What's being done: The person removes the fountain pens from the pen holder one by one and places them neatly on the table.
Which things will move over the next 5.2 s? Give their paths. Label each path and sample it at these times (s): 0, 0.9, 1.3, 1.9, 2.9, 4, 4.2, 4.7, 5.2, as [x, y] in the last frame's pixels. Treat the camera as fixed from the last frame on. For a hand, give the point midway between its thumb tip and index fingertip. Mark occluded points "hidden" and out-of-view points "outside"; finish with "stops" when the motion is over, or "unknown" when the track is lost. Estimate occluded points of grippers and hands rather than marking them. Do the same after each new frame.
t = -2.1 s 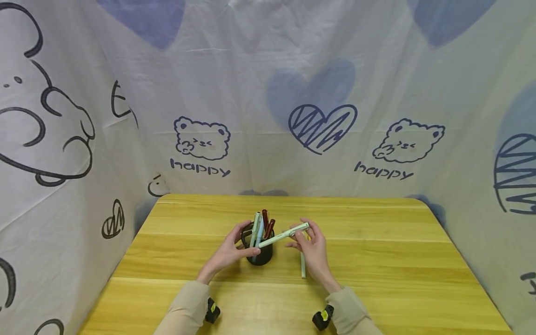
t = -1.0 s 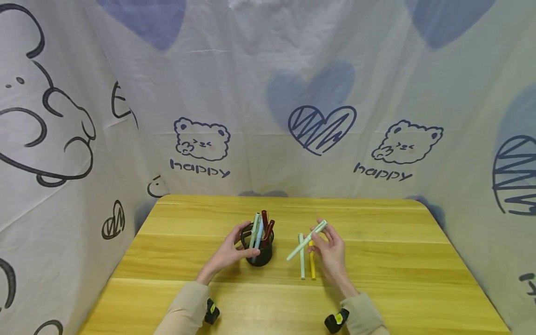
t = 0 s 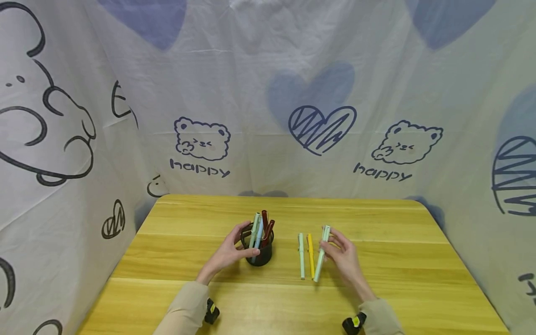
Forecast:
mint green fountain pen: [322, 253] [331, 259] [333, 263] [335, 268] [336, 268] [333, 264] [331, 263] [327, 260] [326, 260]
right hand: [318, 232] [325, 238] [326, 240] [326, 246] [326, 248] [325, 245] [324, 245] [320, 243] [320, 240]

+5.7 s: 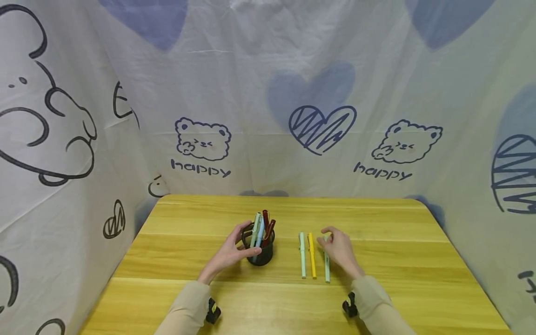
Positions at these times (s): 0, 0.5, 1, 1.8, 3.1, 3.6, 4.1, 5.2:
dark red fountain pen: [268, 236] [268, 236] [268, 236] [268, 236] [269, 233] [276, 222] [280, 218] [301, 225]
right hand: [315, 231] [299, 225] [278, 218] [263, 217] [271, 215] [279, 203] [283, 206] [301, 213]

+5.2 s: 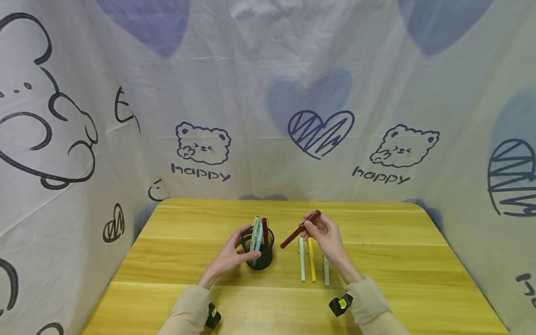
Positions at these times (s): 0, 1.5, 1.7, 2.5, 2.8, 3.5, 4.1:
dark red fountain pen: [301, 229] [307, 238] [307, 240] [312, 251] [313, 253] [311, 257] [313, 258]
right hand: [300, 217] [299, 224] [299, 225] [303, 235] [304, 238] stops

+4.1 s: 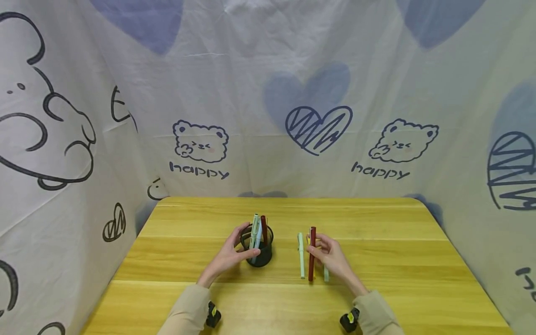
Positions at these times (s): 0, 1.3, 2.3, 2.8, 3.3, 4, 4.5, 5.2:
dark red fountain pen: [312, 254] [324, 258] [339, 257] stops
right hand: [304, 237] [317, 239] [330, 241] [332, 243] [332, 243] [332, 243] [326, 232] [270, 221]

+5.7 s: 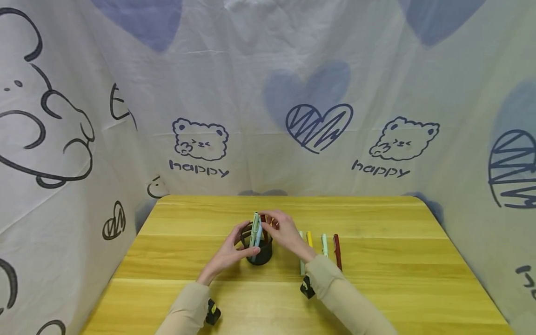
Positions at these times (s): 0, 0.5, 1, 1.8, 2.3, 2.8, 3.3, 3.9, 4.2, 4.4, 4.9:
dark red fountain pen: [265, 233] [266, 232] [268, 232] [270, 235] [270, 235] [271, 234] [274, 232] [279, 230] [283, 230] [286, 230] [292, 230]
right hand: [259, 216] [260, 218] [263, 225] [265, 224] [267, 224] [269, 222] [275, 218] [283, 216] [287, 214] [291, 215] [300, 215]

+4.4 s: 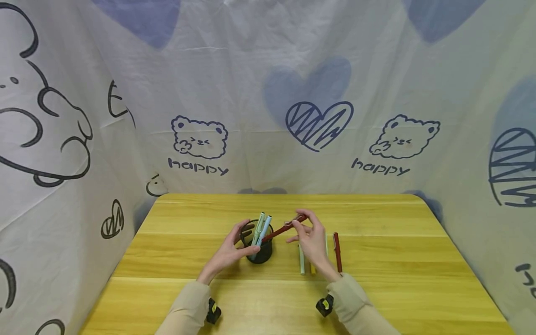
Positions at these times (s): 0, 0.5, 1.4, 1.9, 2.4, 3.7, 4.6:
dark red fountain pen: [286, 228] [292, 229] [311, 236] [313, 242] [312, 248] [334, 256] [339, 261]
right hand: [291, 213] [300, 213] [317, 218] [316, 220] [313, 225] [329, 228] [331, 234]

